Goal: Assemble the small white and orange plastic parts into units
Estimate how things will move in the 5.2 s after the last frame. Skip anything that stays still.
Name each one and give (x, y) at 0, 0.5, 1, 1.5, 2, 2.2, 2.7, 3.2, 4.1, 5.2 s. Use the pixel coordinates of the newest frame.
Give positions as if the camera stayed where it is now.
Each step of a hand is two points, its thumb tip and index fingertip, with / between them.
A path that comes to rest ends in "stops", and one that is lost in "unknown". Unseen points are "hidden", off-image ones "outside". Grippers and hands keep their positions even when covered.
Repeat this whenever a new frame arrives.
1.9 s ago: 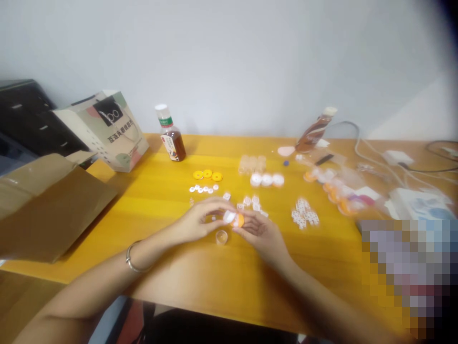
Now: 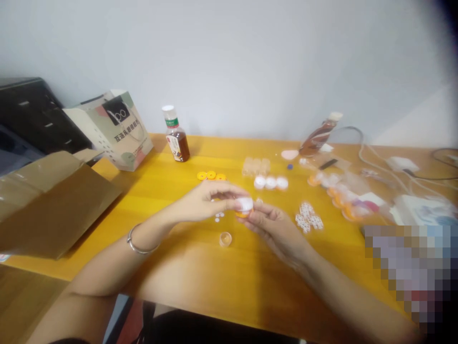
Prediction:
orange round plastic base: (243, 214) (239, 196) (241, 197) (238, 203) (236, 208) (235, 209) (232, 204) (230, 206) (227, 212) (226, 219)
white round plastic housing: (244, 204) (239, 185) (239, 187) (234, 194) (231, 203) (230, 203) (225, 191) (201, 246) (201, 242) (201, 242)
left hand: (242, 204)/(250, 196) (234, 185)/(245, 176) (236, 191)/(244, 177) (238, 203)/(240, 191) (231, 209)/(238, 201) (231, 209)/(235, 202) (223, 200)/(230, 189) (199, 250)/(205, 246) (218, 215)/(221, 214) (207, 221)/(225, 222)
right hand: (247, 214)/(241, 204) (241, 196)/(235, 187) (239, 202)/(236, 187) (236, 206)/(235, 189) (232, 213)/(234, 200) (230, 213)/(231, 199) (230, 211)/(232, 196) (227, 214)/(229, 198) (224, 218)/(227, 211) (227, 223)/(224, 212)

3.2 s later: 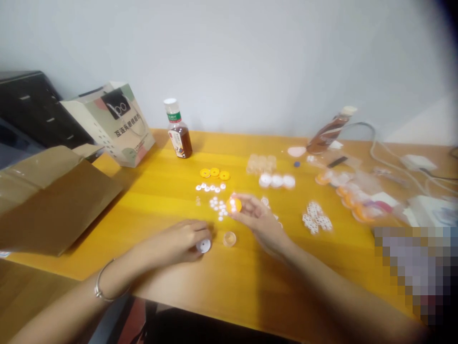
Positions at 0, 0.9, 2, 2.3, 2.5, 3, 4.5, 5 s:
orange round plastic base: (235, 205) (232, 212) (231, 219) (227, 216) (231, 212) (231, 210) (234, 218) (234, 220)
white round plastic housing: (204, 246) (204, 242) (204, 242) (204, 242) (204, 242) (210, 210) (227, 219) (229, 222)
left hand: (202, 250)/(208, 246) (222, 215)/(225, 214) (211, 221)/(230, 222) (208, 221)/(224, 207) (205, 248)/(218, 225) (206, 219)/(212, 203) (221, 223)/(236, 214) (220, 224)/(236, 215)
right hand: (232, 214)/(233, 197) (229, 218)/(231, 210) (232, 223)/(229, 212) (232, 219)/(228, 210) (234, 216)/(232, 206) (233, 218)/(230, 204) (230, 225)/(226, 209) (230, 226)/(224, 211)

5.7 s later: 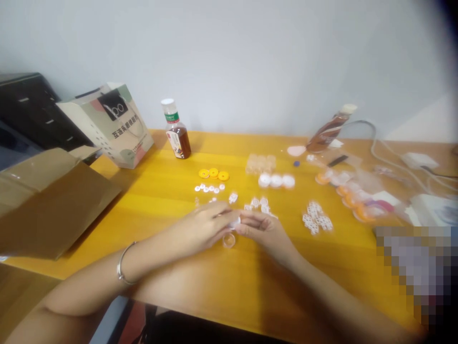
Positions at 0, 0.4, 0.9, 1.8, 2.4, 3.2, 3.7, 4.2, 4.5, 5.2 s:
orange round plastic base: (244, 216) (249, 214) (251, 212) (253, 210) (255, 208) (247, 227) (248, 220) (256, 215) (254, 218) (253, 217)
white round plastic housing: (235, 222) (249, 207) (252, 205) (248, 217) (257, 203) (247, 220) (249, 213) (259, 209) (256, 213) (254, 209)
small white plastic insert: (233, 198) (233, 199) (236, 190) (248, 213) (262, 194) (249, 210) (235, 192) hidden hidden hidden
left hand: (231, 229)/(241, 217) (234, 195)/(235, 194) (236, 195)/(242, 188) (245, 217)/(257, 214) (233, 257)/(243, 240) (237, 223)/(243, 201) (237, 198)/(237, 194) (246, 219)/(257, 201) (244, 219)/(254, 211) (247, 213)/(248, 211)
right hand: (236, 228)/(231, 212) (253, 211)/(251, 203) (256, 211)/(254, 200) (249, 219)/(248, 204) (262, 203)/(260, 203) (252, 219)/(247, 213) (253, 213)/(248, 208) (261, 207)/(255, 206) (259, 207)/(251, 209) (249, 224)/(247, 205)

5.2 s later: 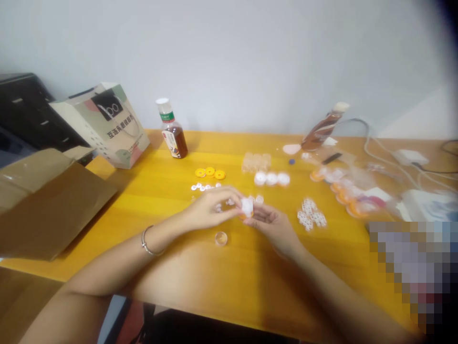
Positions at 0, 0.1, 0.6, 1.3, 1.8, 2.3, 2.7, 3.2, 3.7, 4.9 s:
orange round plastic base: (248, 214) (246, 212) (246, 212) (242, 218) (240, 221) (240, 223) (241, 221) (241, 220) (238, 219) (252, 208)
white round plastic housing: (247, 205) (243, 198) (211, 220) hidden hidden hidden (201, 230) stops
left hand: (242, 210)/(242, 208) (239, 203)/(237, 201) (211, 230)/(221, 219) (234, 220)/(239, 214) (230, 222)/(231, 221) (229, 224)/(233, 224) (232, 220)/(245, 220) (240, 216)/(239, 216) (240, 212)/(240, 211) (251, 213)/(244, 212)
right hand: (244, 221)/(242, 202) (244, 221)/(243, 202) (242, 222)/(247, 207) (240, 222)/(242, 212) (239, 224)/(240, 217) (239, 225)/(240, 219) (242, 223)/(243, 216) (242, 223)/(244, 216) (248, 215)/(246, 213) (253, 210)/(253, 205)

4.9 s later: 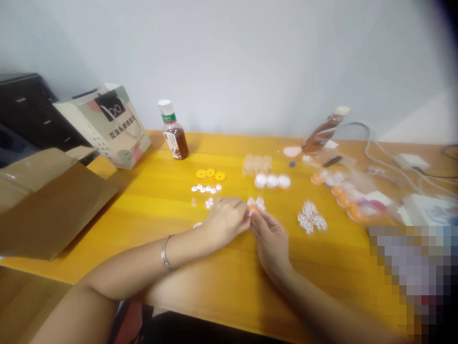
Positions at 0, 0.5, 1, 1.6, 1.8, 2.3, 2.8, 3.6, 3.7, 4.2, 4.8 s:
orange round plastic base: (253, 210) (254, 211) (255, 211) (253, 213) (253, 213) (246, 210) (245, 212) (244, 214) (244, 214) (246, 217) hidden
white round plastic housing: (198, 226) (198, 226) (198, 226) (198, 226) (198, 226) (198, 226) (213, 215) (234, 206) (236, 208) (242, 215) (239, 219)
left hand: (251, 215)/(244, 214) (252, 214)/(244, 216) (249, 213)/(248, 215) (252, 213)/(247, 210) (251, 214)/(247, 209) (233, 202)/(230, 200) (212, 221)/(222, 210) (233, 214)/(241, 200) (234, 215)/(242, 201) (239, 222)/(239, 216) (238, 225)/(242, 216)
right hand: (254, 213)/(254, 207) (256, 213)/(258, 212) (258, 212)/(260, 212) (258, 213)/(259, 212) (258, 212)/(258, 209) (253, 211)/(251, 202) (244, 221)/(246, 202) (243, 221)/(243, 201) (242, 220)/(243, 202) (240, 224)/(240, 205) (239, 227)/(239, 207)

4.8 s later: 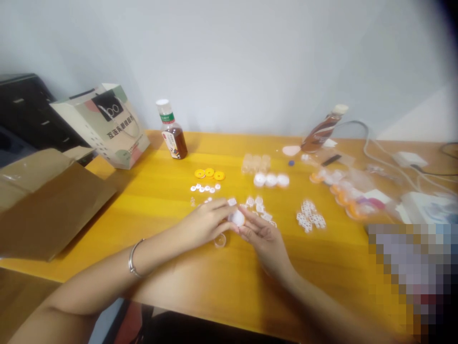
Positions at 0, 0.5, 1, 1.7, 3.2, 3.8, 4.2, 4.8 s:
white round plastic housing: (238, 218) (236, 216) (236, 215) (256, 198) (242, 217) (240, 213) (237, 220) (237, 221)
small white plastic insert: (232, 202) (232, 202) (232, 202) (231, 203) (242, 213) (240, 208) (237, 216) (237, 216)
clear round plastic cap: (220, 241) (220, 241) (220, 241) (220, 241) (220, 241) (220, 222) (231, 210) (234, 213)
left hand: (236, 224)/(240, 215) (239, 223)/(236, 217) (239, 221)/(235, 217) (230, 205)/(231, 200) (238, 217)/(247, 212) (219, 225)/(226, 209) (234, 219)/(238, 208) (234, 216)/(240, 207)
right hand: (238, 226)/(237, 206) (236, 227)/(233, 208) (240, 223)/(233, 210) (263, 198)/(255, 197) (242, 220)/(239, 204) (244, 216)/(238, 207) (237, 226)/(229, 211) (235, 229)/(228, 216)

